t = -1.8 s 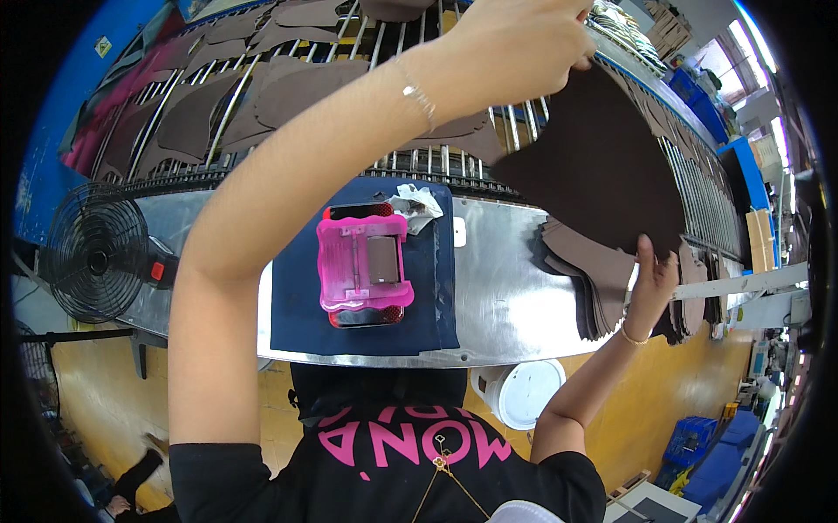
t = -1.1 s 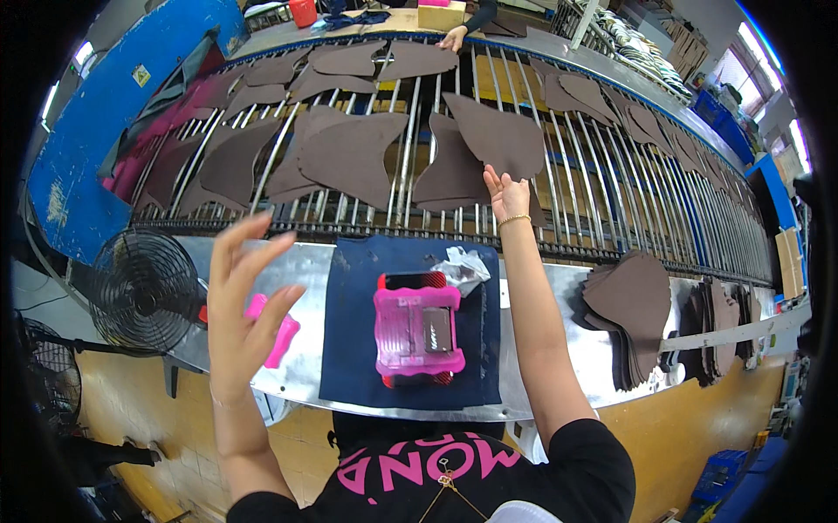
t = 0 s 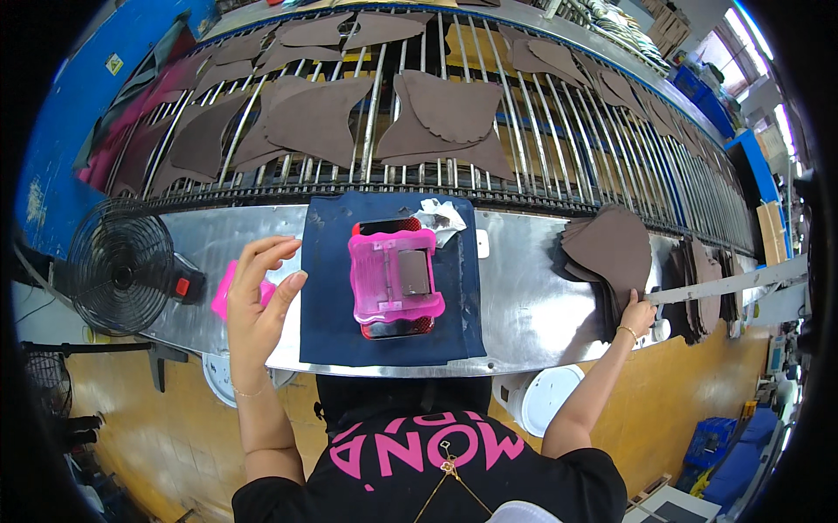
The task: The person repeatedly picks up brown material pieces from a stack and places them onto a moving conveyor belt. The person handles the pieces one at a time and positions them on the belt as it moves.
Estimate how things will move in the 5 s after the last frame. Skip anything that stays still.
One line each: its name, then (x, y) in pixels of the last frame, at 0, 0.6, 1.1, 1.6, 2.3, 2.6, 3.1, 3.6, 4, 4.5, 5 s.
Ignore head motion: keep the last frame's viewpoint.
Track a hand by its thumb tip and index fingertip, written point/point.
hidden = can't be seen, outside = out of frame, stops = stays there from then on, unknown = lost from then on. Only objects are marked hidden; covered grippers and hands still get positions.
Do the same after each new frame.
brown leather piece: (613, 251) (611, 255) (583, 138) (374, 127) (454, 257) (558, 276) (620, 234) (455, 98) (448, 110) (433, 114) (433, 114)
brown leather piece: hidden hidden (600, 260) (600, 260) (600, 260) (600, 260) (600, 260) (600, 260) (600, 260) (638, 231) (512, 120)
left hand: (306, 275)/(297, 244) (310, 280)/(302, 250) (325, 219)/(306, 170) (177, 235)/(180, 219) (326, 260)/(325, 252) (421, 264)/(418, 255) (591, 179)/(560, 180) (414, 115)/(402, 99) (407, 130)/(400, 116) (396, 117)/(386, 113) (332, 166)/(337, 159)
right hand: (634, 290)/(643, 303) (643, 290)/(653, 292) (664, 229)/(663, 211) (422, 247)/(429, 222) (516, 285)/(515, 273) (611, 289)/(609, 284) (682, 280)/(683, 273) (633, 303)/(644, 299) (624, 305)/(641, 305) (648, 300)/(655, 295) (553, 232)/(561, 210)

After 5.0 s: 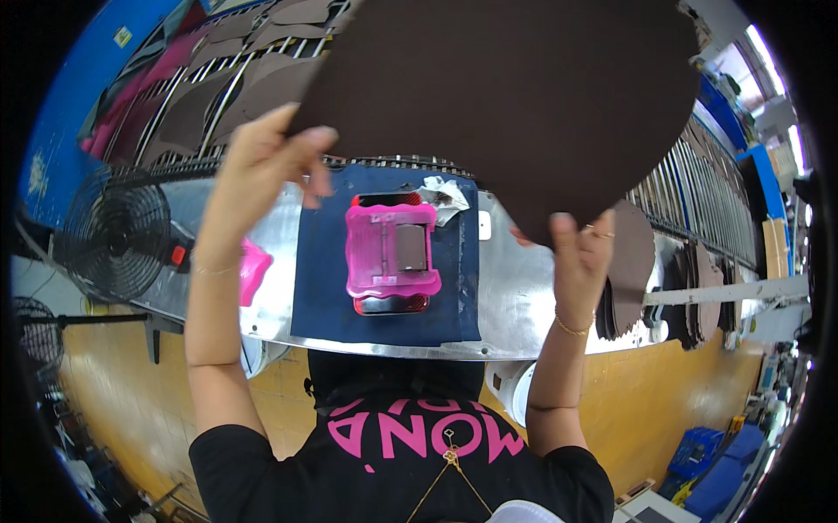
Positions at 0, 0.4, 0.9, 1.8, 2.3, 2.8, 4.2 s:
brown leather piece: (517, 98) (373, 107) (484, 216) (590, 119) (550, 144) stops
brown leather piece: (631, 255) (631, 255) (631, 255) (631, 255) (631, 255) (631, 255) (353, 139)
left hand: (325, 133)/(332, 127) (171, 214)/(173, 207) (322, 239)/(322, 230) (268, 205)/(277, 181) (221, 236)/(220, 212) (294, 205)/(294, 181) (186, 236)/(188, 224)
right hand: (554, 214)/(563, 194) (412, 226)/(420, 217) (513, 264)/(513, 258) (616, 164)/(618, 156) (603, 163)/(612, 155) (620, 298)/(637, 307) (426, 230)/(424, 220)

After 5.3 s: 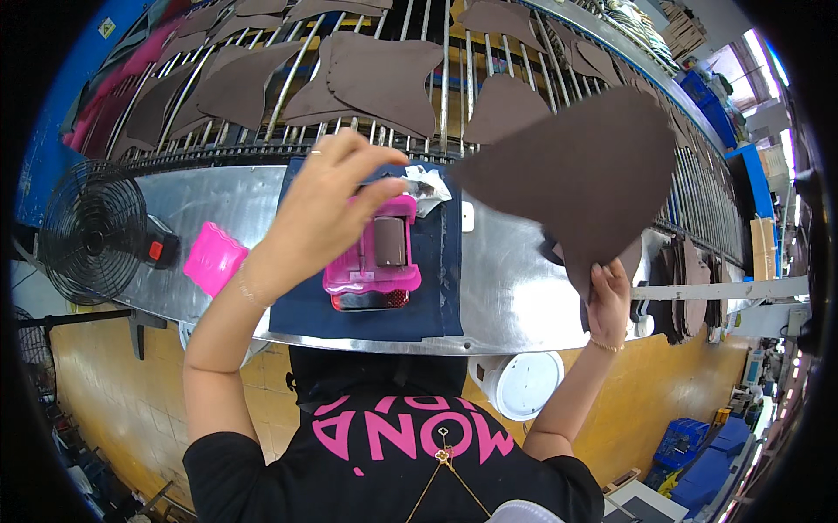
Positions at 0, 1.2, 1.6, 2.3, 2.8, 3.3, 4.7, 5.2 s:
brown leather piece: (585, 177) (502, 96) stops
brown leather piece: (605, 240) (605, 240) (605, 240) (605, 240) (629, 163) (344, 102) (645, 217) (550, 95)
left hand: (392, 186)/(395, 162) (273, 222)/(267, 198) (279, 228)/(272, 198) (289, 233)/(281, 205) (318, 217)/(310, 174) (162, 209)/(166, 191) (522, 129)/(518, 113) (518, 6)/outside
right hand: (592, 263)/(596, 245) (628, 271)/(639, 277) (611, 281)/(630, 291) (616, 285)/(633, 293) (650, 258)/(661, 237) (406, 215)/(415, 189) (640, 279)/(649, 275) (560, 173)/(560, 177)

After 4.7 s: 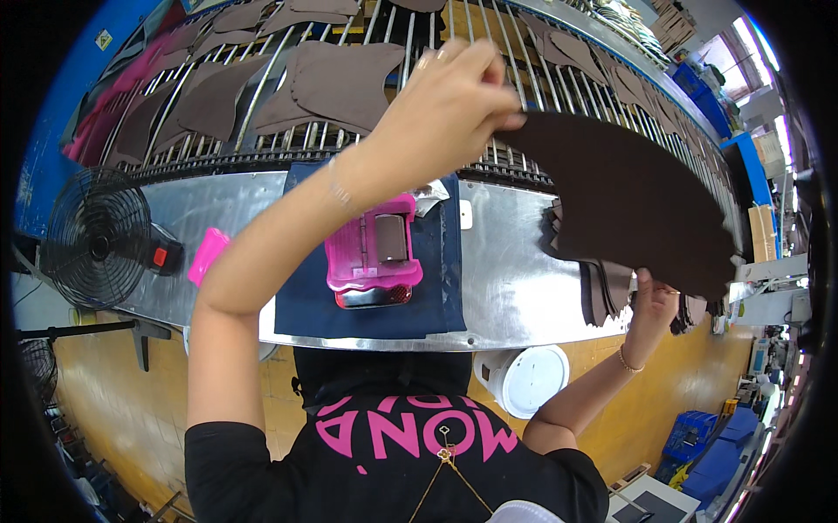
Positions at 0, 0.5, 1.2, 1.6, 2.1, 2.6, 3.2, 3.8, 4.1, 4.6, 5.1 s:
brown leather piece: (628, 196) (533, 84) (466, 63) (452, 65) (452, 65) (452, 65) (452, 65) (452, 65) (452, 65) (452, 65) hidden
brown leather piece: (598, 219) (598, 219) (598, 219) (598, 219) (610, 232) (508, 49) (317, 98) (448, 214) (577, 187) (584, 157) (458, 81)
left hand: (507, 123)/(501, 108) (492, 5)/outside (212, 212)/(209, 198) (260, 206)/(252, 185) (290, 217)/(283, 192) (316, 184)/(289, 131) (159, 205)/(159, 194) (305, 226)/(303, 216) (410, 246)/(403, 236) (533, 105)/(519, 114) (415, 93)/(411, 75)
right hand: (636, 266)/(645, 262) (551, 167)/(551, 171) (475, 98)/(482, 100) (609, 233)/(623, 232) (621, 283)/(639, 282) (622, 198)/(616, 175) (380, 220)/(390, 200) (487, 250)/(492, 240) (599, 265)/(604, 259) (667, 264)/(666, 254) (609, 291)/(626, 291)

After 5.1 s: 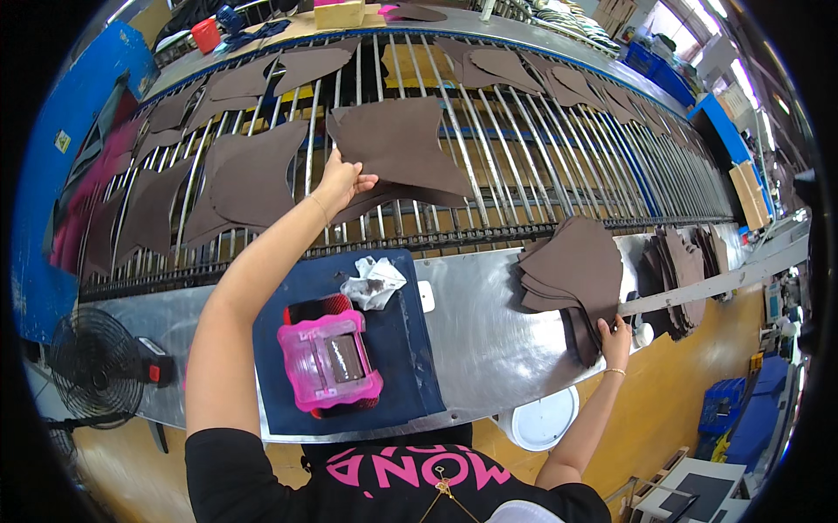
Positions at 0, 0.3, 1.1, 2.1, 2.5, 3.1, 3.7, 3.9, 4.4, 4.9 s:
brown leather piece: (397, 146) (407, 150) (358, 175) stops
brown leather piece: (580, 265) (580, 265) (580, 265) (579, 274) (519, 216) (260, 228) (389, 312) (455, 324) (536, 251) (503, 158)
left hand: (358, 166)/(351, 145) (367, 165)/(361, 150) (274, 238)/(281, 218) (272, 319)/(276, 283) (292, 296)/(270, 235) (123, 356)/(124, 337) (259, 347)/(257, 340) (307, 340)/(306, 330) (375, 317)/(370, 285) (250, 353)/(242, 324)
right hand: (600, 321)/(619, 314) (601, 322)/(621, 320) (618, 306)/(627, 302) (604, 309)/(609, 301) (609, 271)/(602, 255) (336, 336)/(340, 312) (454, 328)/(454, 320) (501, 325)/(503, 323) (563, 293)/(564, 275) (495, 182)/(501, 170)

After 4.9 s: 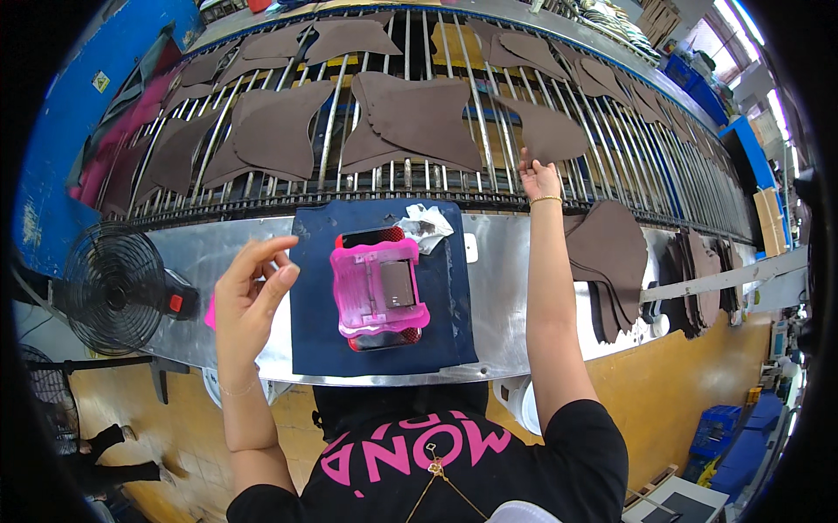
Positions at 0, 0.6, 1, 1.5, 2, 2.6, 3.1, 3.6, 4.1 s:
brown leather piece: (547, 132) (533, 144) stops
brown leather piece: (610, 246) (610, 246) (610, 246) (610, 246) (610, 246) (610, 246) (610, 252) (593, 166) (351, 138)
left hand: (298, 273)/(294, 242) (328, 274)/(330, 252) (304, 280)/(308, 258) (308, 285)/(311, 265) (320, 285)/(321, 267) (328, 289)/(331, 270) (323, 289)/(323, 271) (340, 248)/(322, 204) (173, 254)/(175, 237)
right hand: (534, 158)/(541, 148) (615, 274)/(636, 277) (617, 276)/(638, 286) (628, 290)/(649, 290) (627, 293)/(646, 291) (627, 290)/(640, 292) (636, 291)/(643, 289) (672, 249)/(665, 237) (409, 258)/(414, 236)

